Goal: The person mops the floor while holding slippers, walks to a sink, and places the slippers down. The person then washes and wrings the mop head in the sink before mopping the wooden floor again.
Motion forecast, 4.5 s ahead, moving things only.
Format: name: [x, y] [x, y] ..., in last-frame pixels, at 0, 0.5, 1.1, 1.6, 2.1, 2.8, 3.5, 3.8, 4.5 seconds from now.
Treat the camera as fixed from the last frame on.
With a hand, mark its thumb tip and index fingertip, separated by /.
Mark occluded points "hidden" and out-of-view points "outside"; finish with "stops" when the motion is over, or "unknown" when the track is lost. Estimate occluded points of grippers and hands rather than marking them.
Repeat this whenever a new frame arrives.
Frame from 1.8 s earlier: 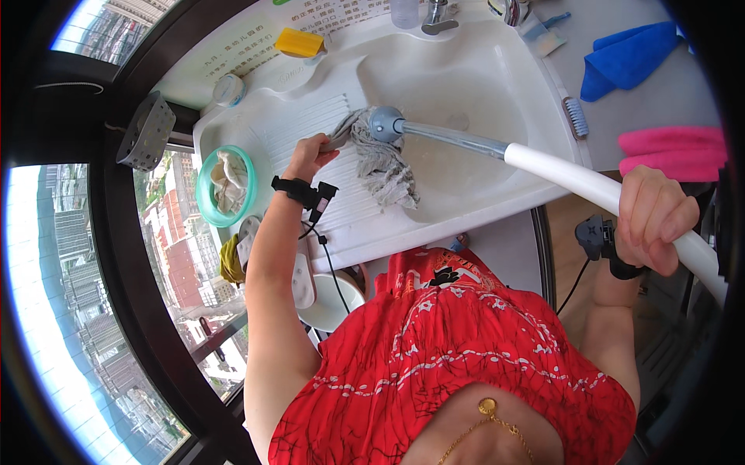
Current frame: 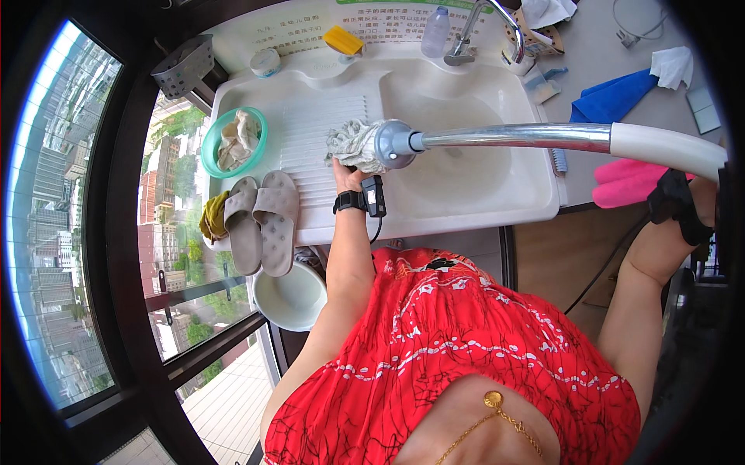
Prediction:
string mop with white and metal handle: [570, 137] [534, 86] [488, 104] [494, 128] [511, 142] [502, 178] [500, 200] [505, 183] [510, 183]
left hand: [333, 137]/[350, 128] [304, 152]/[317, 144] [330, 126]/[299, 122] [342, 189]/[323, 157] [324, 152]/[329, 139] [300, 152]/[294, 145] [307, 155]/[301, 151] [317, 149]/[320, 153] [328, 140]/[327, 142]

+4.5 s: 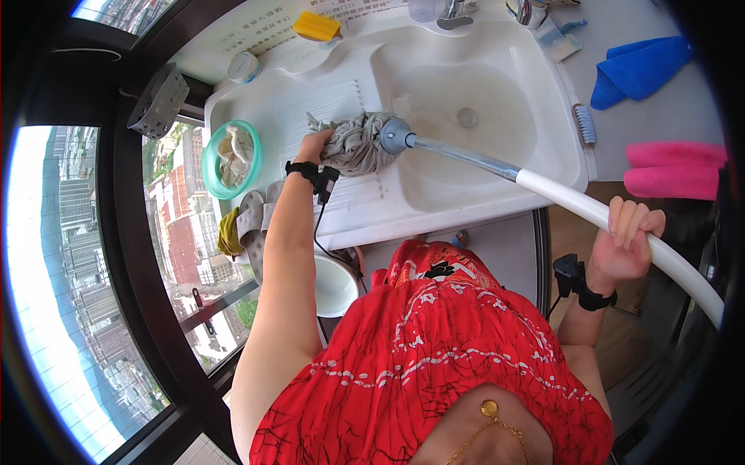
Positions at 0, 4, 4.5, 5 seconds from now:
string mop with white and metal handle: [526, 179] [570, 119] [587, 136] [591, 156]
left hand: [324, 138]/[325, 139] [314, 132]/[324, 115] [326, 133]/[336, 104] [297, 138]/[301, 127]

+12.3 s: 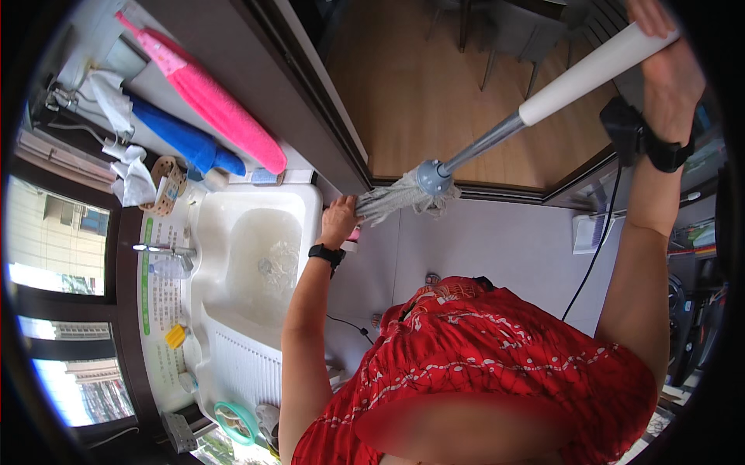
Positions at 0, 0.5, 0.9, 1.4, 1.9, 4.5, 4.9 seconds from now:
string mop with white and metal handle: [536, 108] [578, 160] [584, 49] outside outside outside outside
left hand: [365, 222]/[361, 205] [369, 282]/[366, 272] [391, 197]/[389, 193] [455, 18]/[470, 22] [382, 12]/[383, 13] outside outside

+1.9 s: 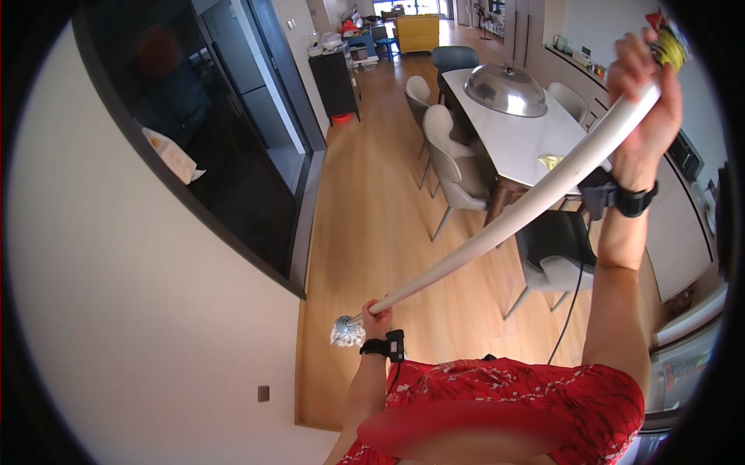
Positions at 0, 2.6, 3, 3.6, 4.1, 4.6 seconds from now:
string mop with white and metal handle: [471, 250] [395, 35] [403, 29] [431, 28] [450, 41] [453, 44]
left hand: [366, 300]/[368, 304] [390, 52]/[390, 53] [398, 48]/[398, 48] [431, 39]/[430, 39] [453, 51]/[453, 51] [452, 48]/[452, 50]
right hand: [672, 58]/[648, 28] [403, 11]/[406, 10] [408, 6]/[412, 7] [437, 14]/[440, 13] [448, 27]/[451, 28] [458, 37]/[458, 38]

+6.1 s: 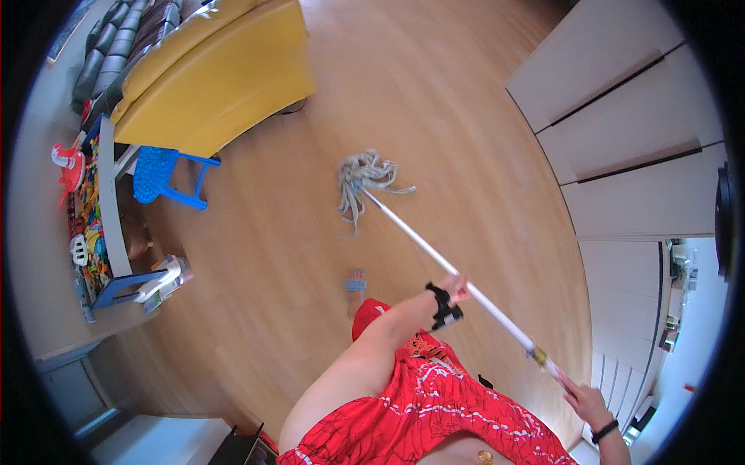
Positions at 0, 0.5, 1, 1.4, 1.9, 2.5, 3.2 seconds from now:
string mop with white and metal handle: [442, 263] [352, 204] [485, 344] [536, 401] [541, 294] [510, 148] [591, 264]
left hand: [462, 264]/[463, 266] [358, 192]/[358, 196] [510, 371]/[506, 374] [543, 420]/[539, 423] [532, 287]/[531, 290] [492, 157]/[491, 159] [574, 278]/[571, 279]
right hand: [560, 387]/[558, 364] [420, 304]/[412, 272] outside/[543, 461] outside [573, 400]/[581, 379] [574, 228]/[564, 216] [594, 356]/[592, 347]

